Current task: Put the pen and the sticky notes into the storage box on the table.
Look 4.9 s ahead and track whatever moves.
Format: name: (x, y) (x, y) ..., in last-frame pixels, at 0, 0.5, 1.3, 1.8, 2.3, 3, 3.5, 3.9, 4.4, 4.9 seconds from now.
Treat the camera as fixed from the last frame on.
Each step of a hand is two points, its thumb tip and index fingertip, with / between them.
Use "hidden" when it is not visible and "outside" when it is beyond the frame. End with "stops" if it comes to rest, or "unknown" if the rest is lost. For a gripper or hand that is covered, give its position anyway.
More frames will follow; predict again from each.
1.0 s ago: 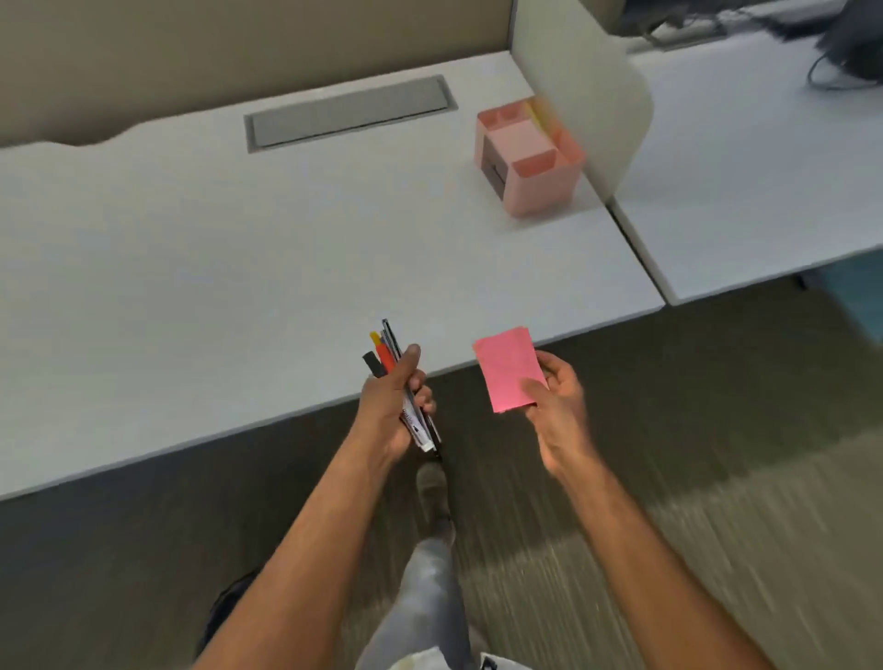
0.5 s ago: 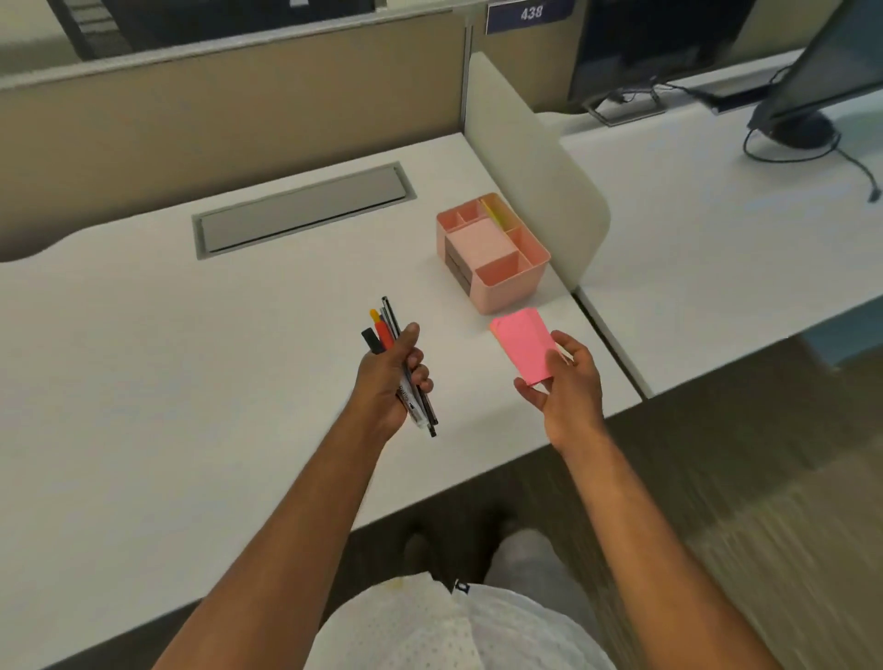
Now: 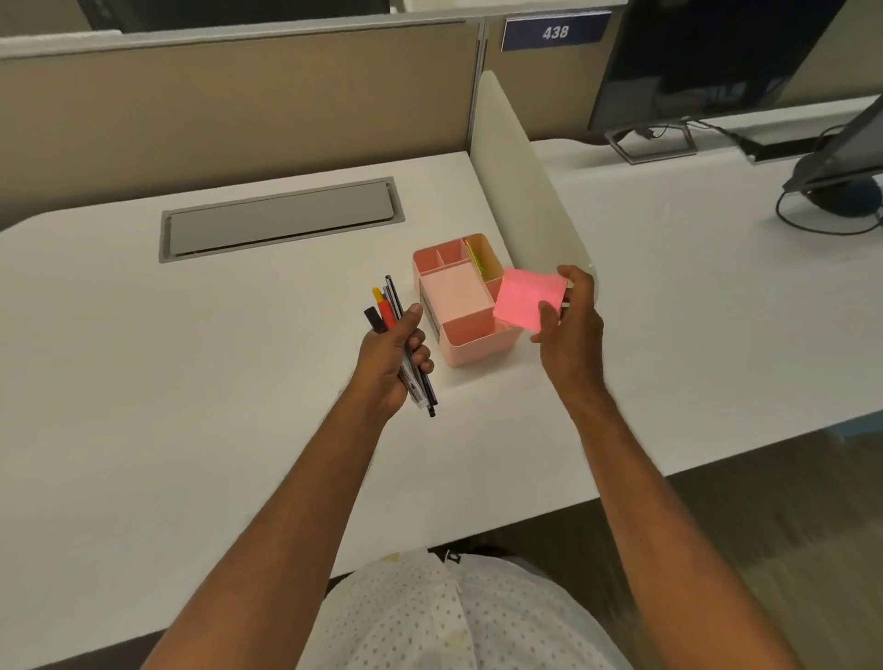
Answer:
pink sticky notes: (528, 300) (518, 288) (504, 292) stops
bunch of dark striped pencils: (411, 341) (437, 326) (429, 310) (442, 303) (449, 290) (445, 281) (437, 277) (434, 274) (481, 222) (469, 200)
blue and yellow pens: (385, 305) (409, 295) (403, 280) (419, 275) (426, 280) (425, 277) (418, 268) (412, 266) stops
black and red markers: (400, 356) (422, 343) (415, 324) (422, 321) (415, 320) (419, 312) (417, 306) (414, 305) (401, 294) (404, 296)
left hand: (423, 310)/(417, 327) (441, 301)/(439, 314) (430, 288)/(439, 297) (438, 285)/(449, 284) (432, 285)/(437, 286) (434, 279)/(436, 278) (428, 276)/(432, 273) (433, 281)/(430, 275) (423, 265)/(416, 259) (428, 264)/(420, 260)
right hand: (546, 303)/(564, 268) (534, 286)/(533, 252) (506, 288)/(512, 281) (434, 299)/(429, 296) (443, 286)/(434, 284) (439, 279)/(443, 277) (434, 283)/(437, 281) (432, 286)/(436, 285) (476, 219)/(465, 213) (464, 204)/(458, 202)

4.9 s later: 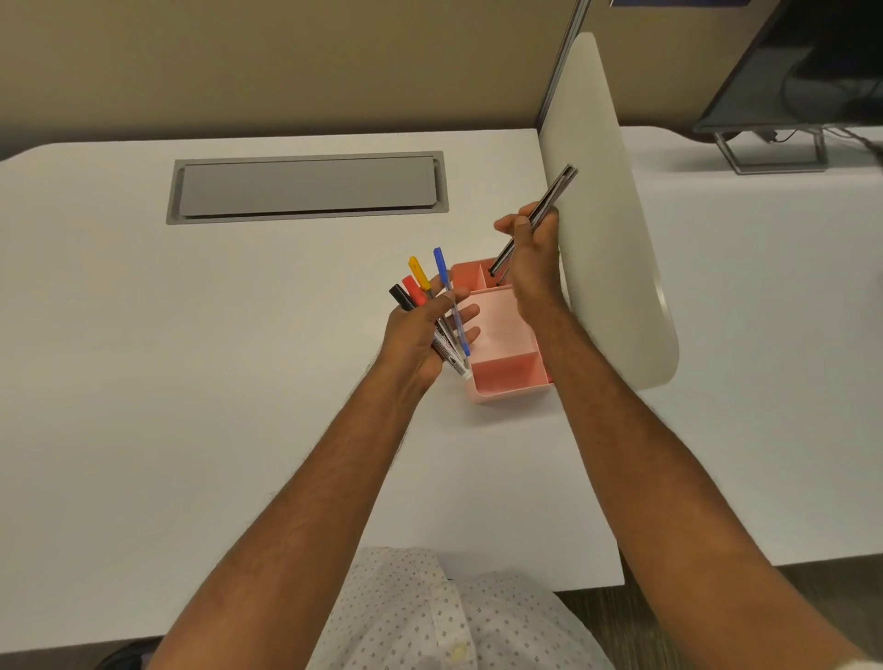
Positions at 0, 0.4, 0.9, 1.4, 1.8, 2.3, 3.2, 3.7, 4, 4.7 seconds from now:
bunch of dark striped pencils: (533, 221) (522, 239) (516, 256) stops
blue and yellow pens: (444, 300) (450, 304) (450, 295) (473, 290) (493, 237) (472, 265) (488, 278) stops
black and red markers: (432, 327) (437, 329) (439, 326) (441, 331) (423, 327) (422, 331) (472, 362) (495, 374) (547, 337) (512, 366)
left hand: (467, 295)/(458, 284) (463, 296)/(467, 289) (462, 293)/(471, 287) (458, 288)/(467, 283) (434, 285)/(443, 298) (428, 277)/(439, 308) (491, 299)/(519, 303) (522, 306)/(537, 306) (470, 334)/(480, 314) (476, 367)/(479, 340)
right hand: (524, 221)/(517, 217) (503, 245)/(516, 239) (467, 298)/(465, 289) (469, 298)/(462, 293) (481, 240)/(487, 239) (472, 264)/(484, 251) (474, 348)/(472, 326) (498, 358)/(496, 326) (543, 335)/(549, 314) (498, 368)/(520, 342)

